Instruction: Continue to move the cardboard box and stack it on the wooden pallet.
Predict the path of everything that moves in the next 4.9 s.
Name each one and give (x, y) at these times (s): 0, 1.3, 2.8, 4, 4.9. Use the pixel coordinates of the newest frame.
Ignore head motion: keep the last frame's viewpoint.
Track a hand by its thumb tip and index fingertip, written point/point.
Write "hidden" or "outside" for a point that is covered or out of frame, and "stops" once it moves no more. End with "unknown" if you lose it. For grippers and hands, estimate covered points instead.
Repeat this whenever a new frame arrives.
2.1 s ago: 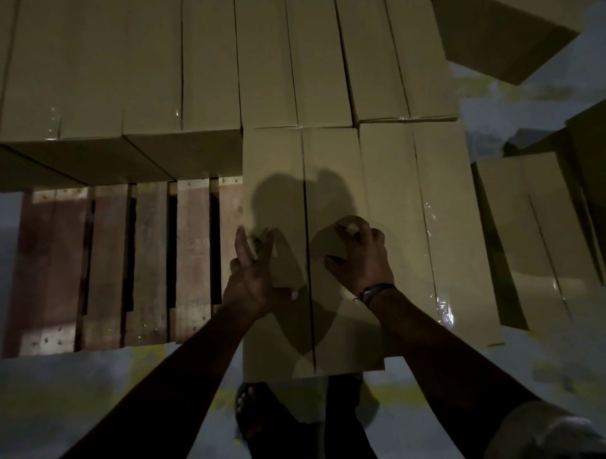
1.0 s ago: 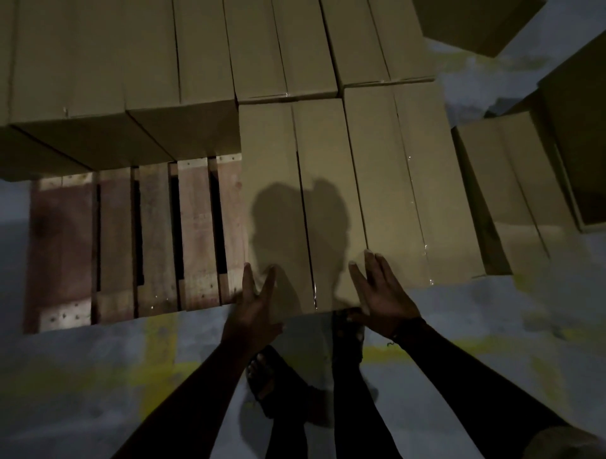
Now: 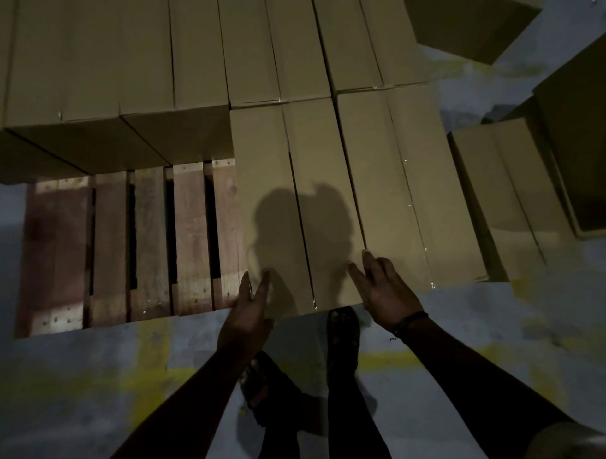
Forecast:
taped brown cardboard box: (296, 206) (303, 186) stops
left hand: (272, 322)/(265, 267) (376, 306)/(368, 258) (352, 415)/(325, 306) outside outside
right hand: (380, 309)/(358, 268) (389, 298)/(388, 256) (385, 428)/(400, 352) outside outside

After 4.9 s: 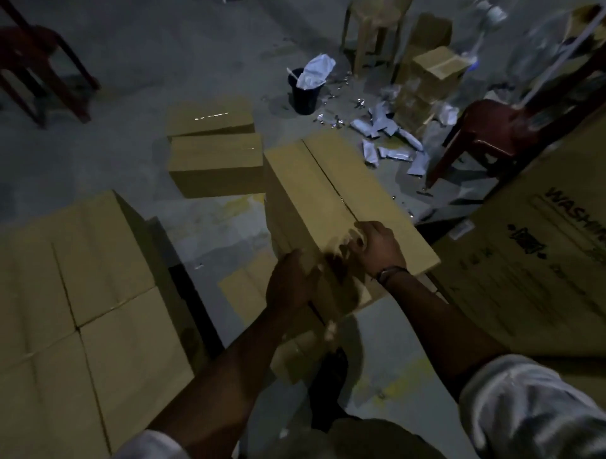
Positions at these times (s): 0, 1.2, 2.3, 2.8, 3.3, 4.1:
taped brown cardboard box: (343, 213) (301, 235) outside outside outside outside
left hand: (322, 265)/(303, 247) (314, 232)/(265, 220) unknown
right hand: (348, 243)/(357, 228) (314, 225)/(321, 198) outside outside outside outside

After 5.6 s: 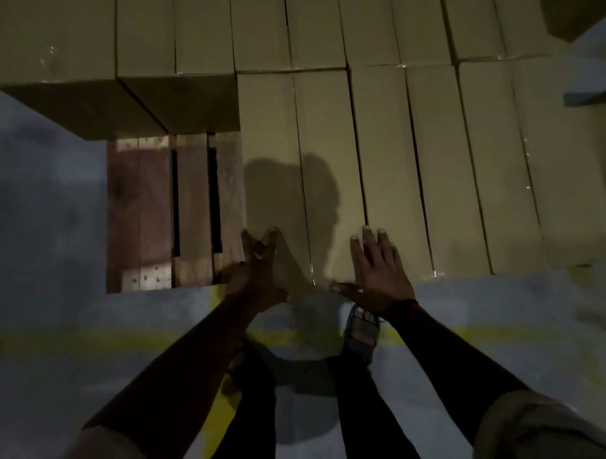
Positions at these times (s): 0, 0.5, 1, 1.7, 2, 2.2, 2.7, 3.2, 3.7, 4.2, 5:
taped brown cardboard box: (303, 178) (302, 177) (301, 176) (300, 175) (301, 176) (300, 175) (299, 175) (298, 158) stops

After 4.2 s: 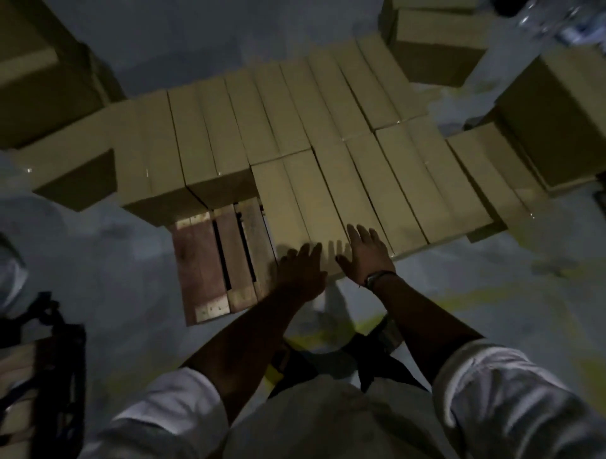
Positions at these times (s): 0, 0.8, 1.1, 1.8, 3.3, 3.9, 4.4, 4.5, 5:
taped brown cardboard box: (559, 114) (559, 114) (559, 114) (559, 114) (544, 141) (495, 164) (431, 251) (422, 266) (328, 307)
left hand: (326, 271)/(316, 242) (513, 227)/(496, 195) (571, 202)/(555, 174) outside outside/(590, 89) outside/(605, 112) outside/(588, 296) outside/(580, 329) (442, 325)/(372, 378)
right hand: (338, 256)/(353, 224) (549, 215)/(569, 189) outside outside outside outside outside/(572, 195) outside/(558, 216) (406, 300)/(374, 269)

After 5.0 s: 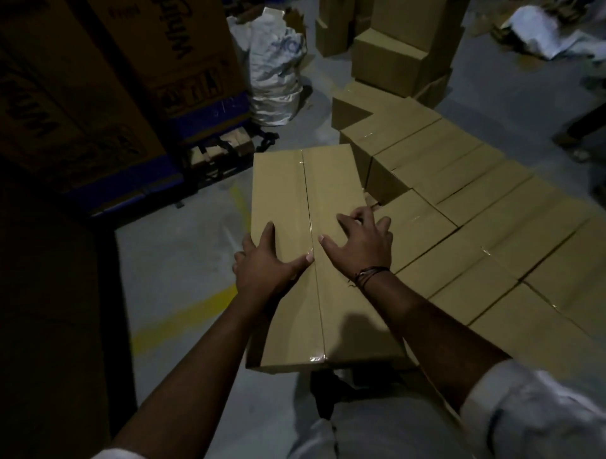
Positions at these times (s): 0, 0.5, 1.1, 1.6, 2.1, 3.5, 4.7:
taped brown cardboard box: (313, 254) (287, 184) (295, 139) (303, 153) (325, 182) (346, 206) (350, 202)
left hand: (312, 253)/(268, 222) (277, 171)/(250, 147) (270, 122)/(276, 97) (277, 136)/(296, 118) (306, 167)/(325, 153) (325, 194)/(342, 176) unknown
right hand: (323, 235)/(341, 219) (291, 158)/(310, 149) (287, 118)/(316, 119) (297, 136)/(326, 139) (324, 168)/(347, 176) (343, 198)/(364, 203) (307, 225)/(337, 231)

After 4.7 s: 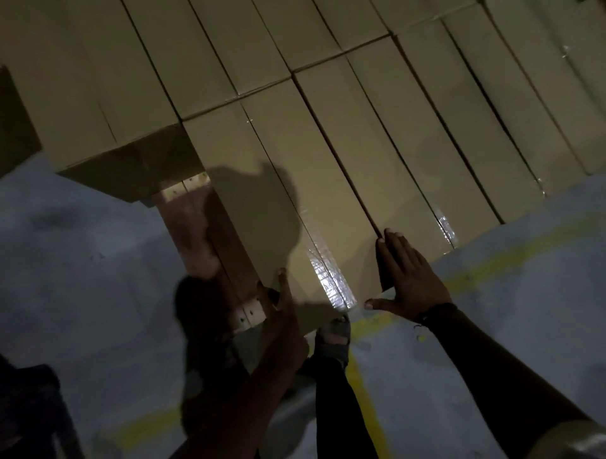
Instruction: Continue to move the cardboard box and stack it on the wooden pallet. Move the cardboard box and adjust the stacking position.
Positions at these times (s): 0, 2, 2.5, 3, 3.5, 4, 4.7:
taped brown cardboard box: (289, 201) (273, 177) (273, 177) (273, 177) hidden hidden hidden
right hand: (366, 303)/(384, 240) outside/(40, 176) unknown

